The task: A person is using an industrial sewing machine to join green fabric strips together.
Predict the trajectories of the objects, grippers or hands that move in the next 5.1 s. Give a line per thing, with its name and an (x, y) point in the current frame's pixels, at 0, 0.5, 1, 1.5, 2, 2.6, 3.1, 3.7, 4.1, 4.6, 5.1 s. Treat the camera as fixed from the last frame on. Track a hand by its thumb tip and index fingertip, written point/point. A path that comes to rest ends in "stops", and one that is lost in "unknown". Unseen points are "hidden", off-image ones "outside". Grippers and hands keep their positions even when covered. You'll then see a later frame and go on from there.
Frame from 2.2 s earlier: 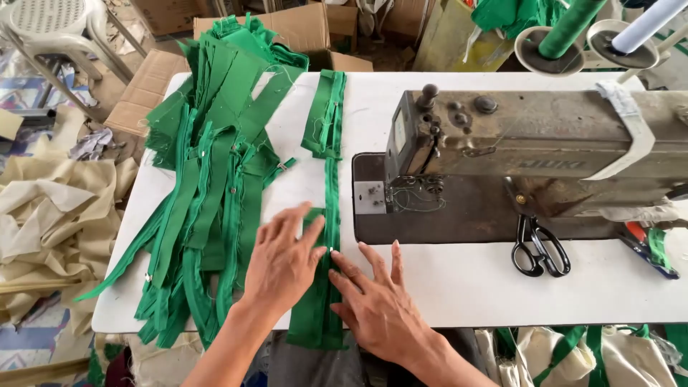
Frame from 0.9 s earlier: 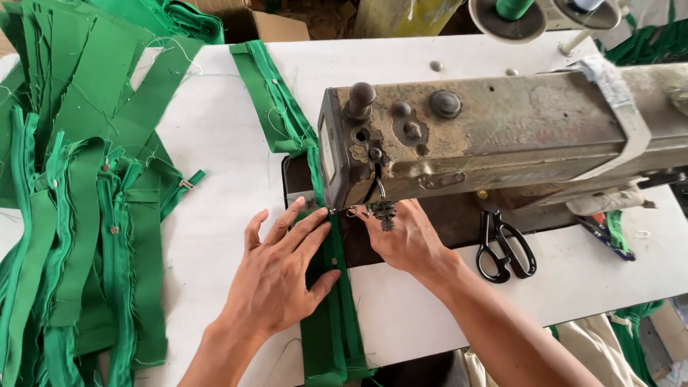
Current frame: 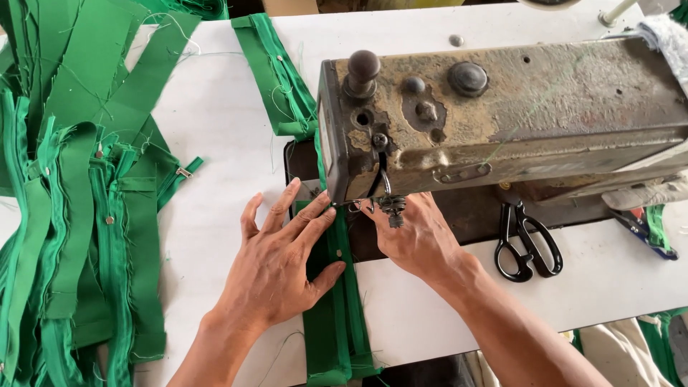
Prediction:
green zipper with fabric strips: (333, 296) (340, 289) (339, 299) (341, 290) (334, 277) (333, 287) (334, 263) (331, 233) (325, 220) (324, 225) (323, 219)
left hand: (343, 263)/(331, 212) (343, 256)/(334, 224) (342, 271)/(334, 231) (341, 271)/(336, 232) outside/(340, 338) (335, 291)/(339, 249) (327, 258)/(332, 226) (329, 229)/(326, 201) (333, 304)/(335, 268) (315, 301)/(315, 294) (344, 300)/(347, 285)
right hand: (379, 206)/(366, 202) (583, 225)/(608, 203) (571, 237)/(618, 197) (399, 292)/(387, 265) (394, 331)/(391, 319) outside/(352, 345) (366, 353)/(350, 310) (366, 314)/(351, 276) (368, 298)/(348, 261) (372, 298)/(363, 278) (373, 296)/(362, 281)

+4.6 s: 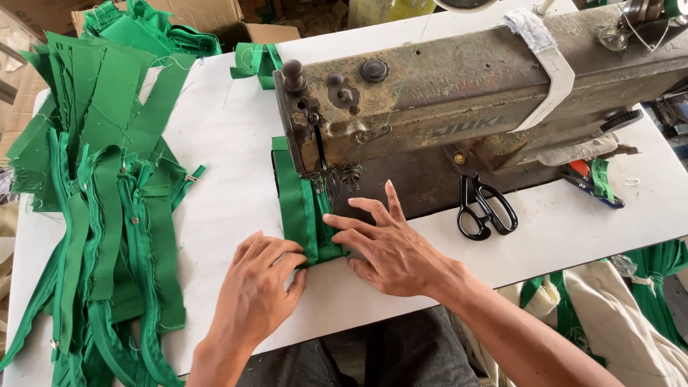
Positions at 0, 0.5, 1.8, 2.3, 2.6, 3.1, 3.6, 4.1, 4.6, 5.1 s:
green zipper with fabric strips: (304, 204) (302, 198) (303, 195) (302, 194) (302, 194) (302, 195) (290, 175) (281, 154) (283, 156) (281, 148)
left hand: (303, 268)/(302, 261) (326, 263)/(327, 250) (327, 245)/(326, 248) (324, 252)/(324, 238) (321, 266)/(322, 243) (323, 271)/(322, 237) (317, 255)/(321, 212) (312, 225)/(316, 192) (317, 223)/(318, 209) (319, 217)/(315, 196)
right hand: (349, 260)/(340, 244) (349, 257)/(340, 246) (336, 243)/(341, 243) (341, 244)/(341, 247) (341, 250)/(340, 247) (340, 250)/(340, 250) (335, 219)/(335, 226) (337, 202)/(333, 207) (329, 243)/(327, 206) (327, 242)/(325, 195)

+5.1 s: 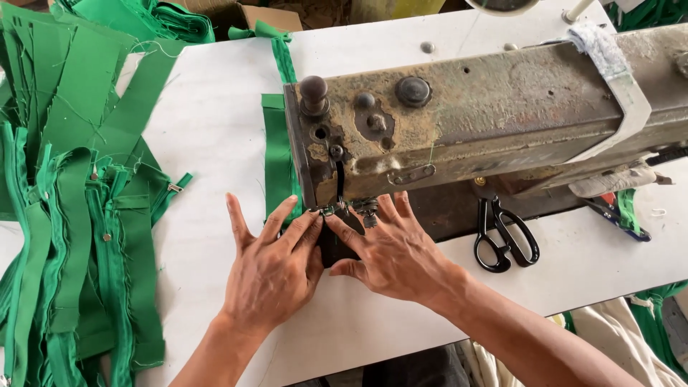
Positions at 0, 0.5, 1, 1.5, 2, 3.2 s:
left hand: (322, 243)/(318, 218) (320, 247)/(319, 218) (321, 246)/(316, 215) (318, 246)/(315, 218) (311, 250)/(317, 213) (305, 243)/(318, 215)
right hand: (330, 271)/(329, 215) (340, 269)/(332, 218) (332, 277)/(335, 212) (334, 275)/(335, 209) (394, 292)/(394, 203) (531, 244)/(585, 190)

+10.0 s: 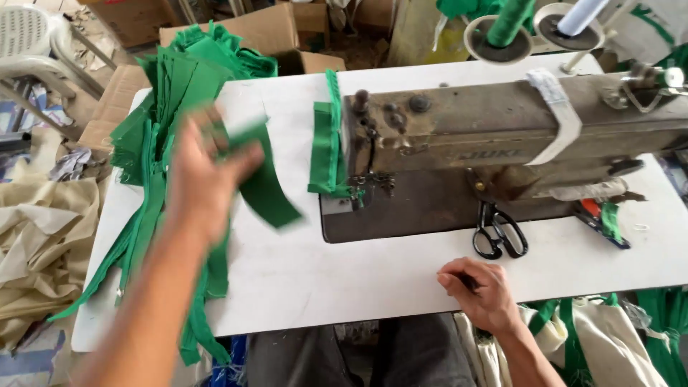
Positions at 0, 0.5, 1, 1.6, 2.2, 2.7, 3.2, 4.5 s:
plain green fabric strip: (261, 177) (301, 284) (299, 268) (299, 268) (299, 268) (309, 276) (308, 289) (363, 307)
green zipper with fabric strip: (215, 263) (215, 263) (215, 234) (227, 265) (242, 304) (270, 294) (280, 289) (340, 264)
left hand: (263, 154)/(229, 119) (306, 274)/(285, 247) (196, 311)/(192, 301) (184, 383)/(205, 343) (242, 318)/(242, 304) (256, 284)/(262, 272) (272, 280)/(271, 294) (337, 282)/(343, 282)
right hand: (441, 276)/(442, 279) (344, 293)/(344, 277) (338, 297)/(337, 279) (217, 350)/(221, 326) (286, 317)/(285, 311) (307, 226)/(309, 217) (302, 232)/(306, 236) (362, 273)/(357, 271)

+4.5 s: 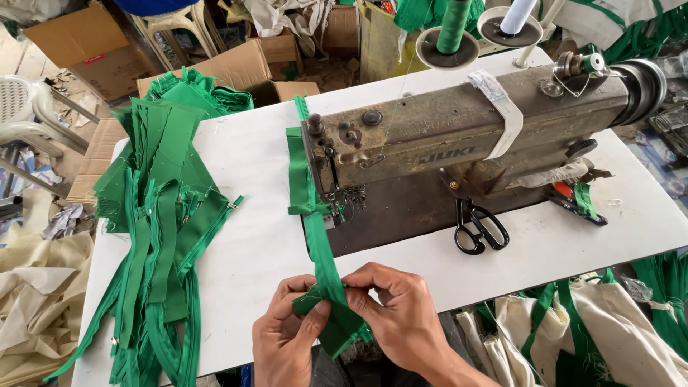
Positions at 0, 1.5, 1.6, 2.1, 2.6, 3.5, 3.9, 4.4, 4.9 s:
plain green fabric strip: (342, 325) (363, 317) (363, 316) (349, 307) (355, 322) (322, 307) (319, 315) (320, 308) (315, 301)
green zipper with fabric strip: (326, 285) (355, 277) (356, 276) (340, 278) (346, 284) (339, 278) (340, 283) (341, 278) (336, 271)
left hand: (324, 303)/(331, 302) (355, 293)/(345, 289) (356, 295)/(344, 291) (334, 276)/(329, 289) (341, 274)/(339, 276) (343, 274)/(336, 286) (341, 274)/(340, 285) (338, 274)/(337, 283) (335, 268)/(332, 276)
right hand: (345, 291)/(340, 290) (362, 291)/(363, 296) (362, 292)/(363, 297) (355, 309)/(360, 282) (350, 312)/(350, 288) (340, 250)/(334, 225) (354, 218)/(357, 211) (371, 216)/(396, 222) (361, 209)/(360, 197)

